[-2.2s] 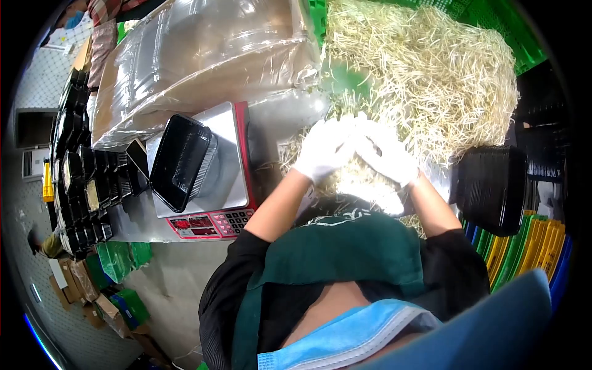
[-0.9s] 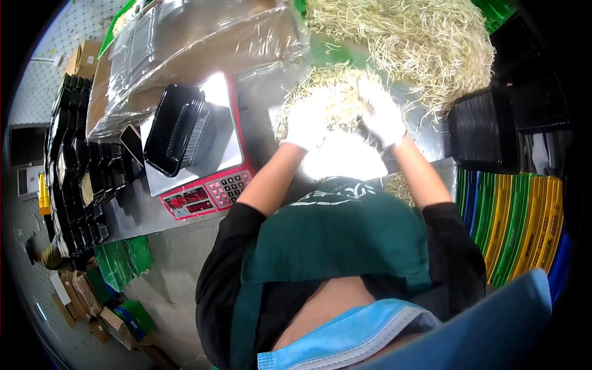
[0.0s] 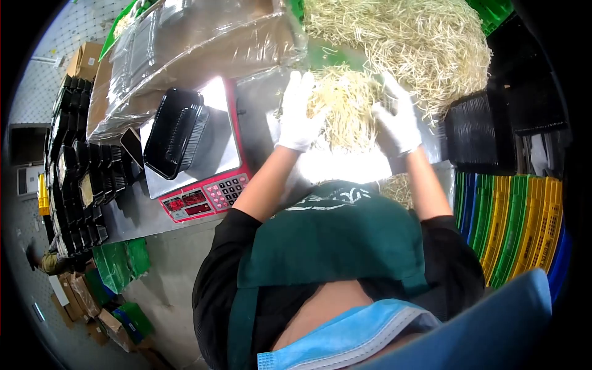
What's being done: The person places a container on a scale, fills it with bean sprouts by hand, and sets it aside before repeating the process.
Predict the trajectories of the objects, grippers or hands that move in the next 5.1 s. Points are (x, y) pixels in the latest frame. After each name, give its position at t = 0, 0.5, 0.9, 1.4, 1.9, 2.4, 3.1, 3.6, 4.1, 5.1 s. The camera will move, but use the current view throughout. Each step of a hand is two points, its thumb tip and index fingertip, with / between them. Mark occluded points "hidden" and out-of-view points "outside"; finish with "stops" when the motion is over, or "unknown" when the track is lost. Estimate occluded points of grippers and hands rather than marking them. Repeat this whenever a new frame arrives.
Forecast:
black plastic tray: (175, 133) (175, 133) (175, 133) (175, 133) (175, 133) (175, 133) (328, 129) (226, 120) (193, 126) (193, 126)
small pile of bean sprouts and husks: (343, 113) (329, 112) (328, 97) (315, 99) (297, 106) (297, 106) (297, 106) (297, 106) (297, 106) (338, 110)
handful of bean sprouts: hidden hidden hidden (331, 115) (325, 114) (361, 102) (329, 130) (228, 119) (194, 126) (194, 126)
left hand: (326, 112)/(308, 75) (325, 152)/(325, 127) (325, 101)/(315, 80) (317, 100)/(319, 95) (325, 150)/(315, 130) (172, 155)/(132, 164) (292, 125)/(289, 97) (203, 162)/(178, 133) (284, 132)/(271, 107) (333, 95)/(328, 88)
right hand: (372, 104)/(384, 75) (334, 145)/(328, 118) (339, 99)/(332, 76) (320, 110)/(322, 94) (321, 131)/(330, 88) (371, 99)/(362, 68) (343, 131)/(333, 89) (365, 140)/(379, 97) (355, 78)/(365, 63) (326, 68)/(326, 53)

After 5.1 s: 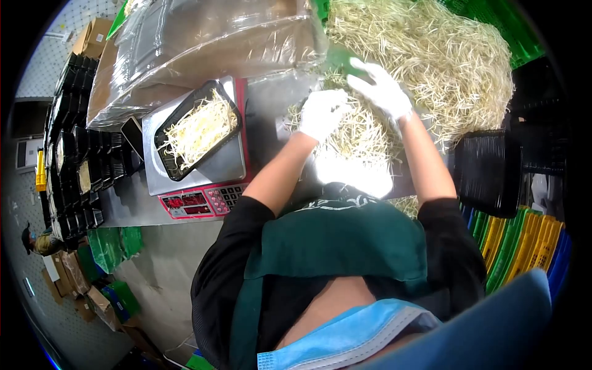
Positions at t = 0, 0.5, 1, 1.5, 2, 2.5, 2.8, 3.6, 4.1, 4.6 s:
small pile of bean sprouts and husks: (353, 134) (345, 128) (360, 139) (359, 135) (345, 124) (347, 126) (345, 121) (348, 135) (335, 130) (345, 136)
left hand: (349, 111)/(344, 102) (330, 157)/(308, 111) (335, 118)/(339, 88) (348, 122)/(331, 84) (334, 155)/(338, 126) (346, 168)/(336, 122) (343, 144)/(341, 115) (344, 114)/(330, 91) (327, 167)/(308, 123) (340, 153)/(338, 127)
right hand: (347, 84)/(348, 65) (369, 146)/(377, 116) (401, 125)/(397, 96) (404, 150)/(425, 128) (373, 100)/(371, 87) (373, 146)/(368, 125) (362, 150)/(366, 115) (363, 166)/(385, 133) (355, 154)/(361, 123) (361, 149)/(368, 116)

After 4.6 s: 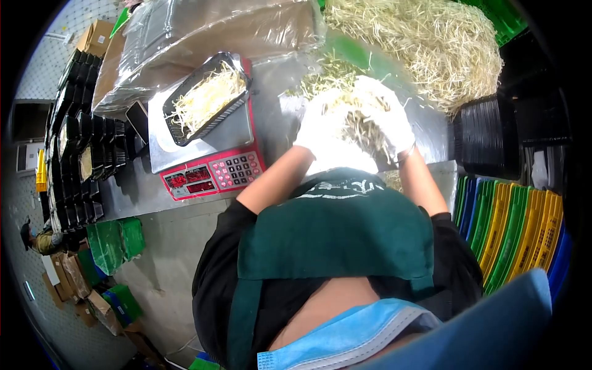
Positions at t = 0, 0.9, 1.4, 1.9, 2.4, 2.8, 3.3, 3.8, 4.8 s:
black plastic tray: hidden (506, 133) (506, 133) (517, 135) (397, 7) (374, 6) stops
small pile of bean sprouts and husks: (347, 104) (347, 102) (347, 102) (347, 102) (347, 102) (347, 102) (350, 102) (359, 105) (349, 106)
handful of bean sprouts: (356, 113) (434, 90) (507, 133) (521, 127) (395, 7) (369, 3) stops
left hand: (344, 116)/(340, 93) (347, 145)/(326, 111) (349, 140)/(339, 105) (329, 147)/(307, 112) (323, 140)/(303, 112) (319, 128)/(295, 102) (336, 88)/(323, 63) (355, 126)/(339, 85) (334, 125)/(321, 98)
right hand: (364, 110)/(367, 82) (439, 87)/(438, 62) (512, 138)/(527, 122) (511, 140)/(515, 152) (396, 24)/(399, 24) (361, 34)/(362, 33) (314, 48)/(321, 29) (374, 130)/(374, 97) (356, 143)/(371, 107)

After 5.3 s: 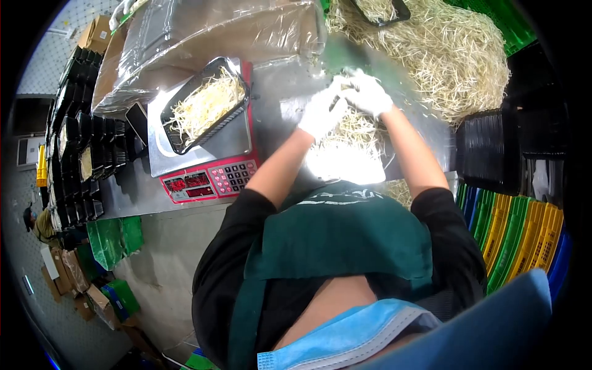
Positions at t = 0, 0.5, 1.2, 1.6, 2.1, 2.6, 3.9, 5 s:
small pile of bean sprouts and husks: (349, 129) (355, 112) (350, 121) (351, 123) (350, 122) (352, 118) (342, 125) (342, 125)
left hand: (348, 106)/(340, 81) (349, 127)/(344, 102) (336, 125)/(329, 98) (343, 176)/(337, 135) (332, 157)/(306, 114) (348, 138)/(337, 102) (327, 167)/(315, 117) (348, 162)/(344, 147)
right hand: (339, 97)/(339, 81) (373, 123)/(368, 98) (375, 124)/(376, 98) (363, 169)/(368, 139) (370, 167)/(393, 121) (360, 139)/(365, 102) (375, 164)/(383, 133) (335, 145)/(343, 115)

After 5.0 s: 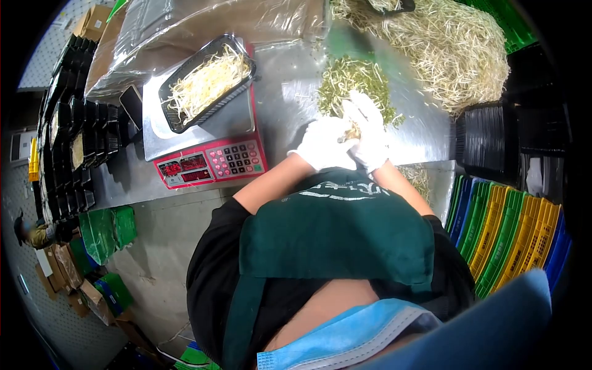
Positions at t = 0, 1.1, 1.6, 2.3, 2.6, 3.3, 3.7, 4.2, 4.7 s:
small pile of bean sprouts and husks: (353, 91) (353, 91) (364, 97) (355, 97) (356, 97) (350, 102) (353, 92) (355, 102) (353, 97)
handful of bean sprouts: (351, 132) (506, 136) stops
left hand: (352, 145)/(348, 130) (346, 119)/(334, 82) (349, 96)/(348, 80) (332, 119)/(331, 101) (345, 128)/(343, 105) (332, 125)/(331, 100) (347, 134)/(350, 111) (336, 148)/(333, 127) (330, 150)/(323, 123)
right hand: (339, 128)/(349, 97) (505, 136)/(513, 121) (377, 90)/(374, 81) (371, 128)/(366, 106) (373, 122)/(368, 105) (361, 86)/(366, 82) (360, 134)/(355, 113) (355, 160)/(365, 124) (374, 125)/(374, 113)

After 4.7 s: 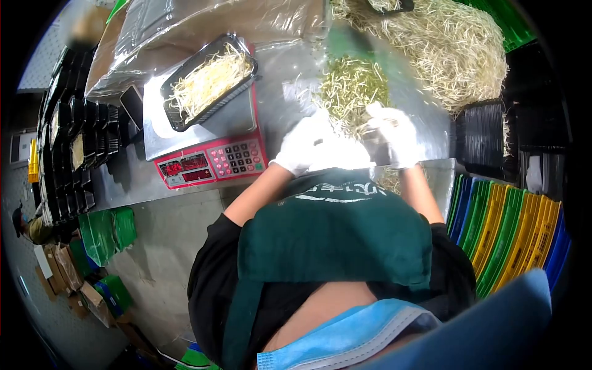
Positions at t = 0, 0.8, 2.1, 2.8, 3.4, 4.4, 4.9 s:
translucent plastic bin of sprout scraps: (412, 185) (412, 185) (416, 216) (406, 209) stops
left hand: (331, 149)/(324, 122) (346, 164)/(326, 111) (394, 128)/(397, 124) (364, 141)/(369, 110) (361, 133)/(362, 107) (359, 139)/(368, 115) (363, 139)/(367, 107)
right hand: (375, 123)/(375, 112) (416, 120)/(425, 97) (442, 251)/(445, 250) (421, 223)/(418, 238) (419, 231)/(407, 247) (397, 187)/(395, 193) (408, 215)/(414, 211)

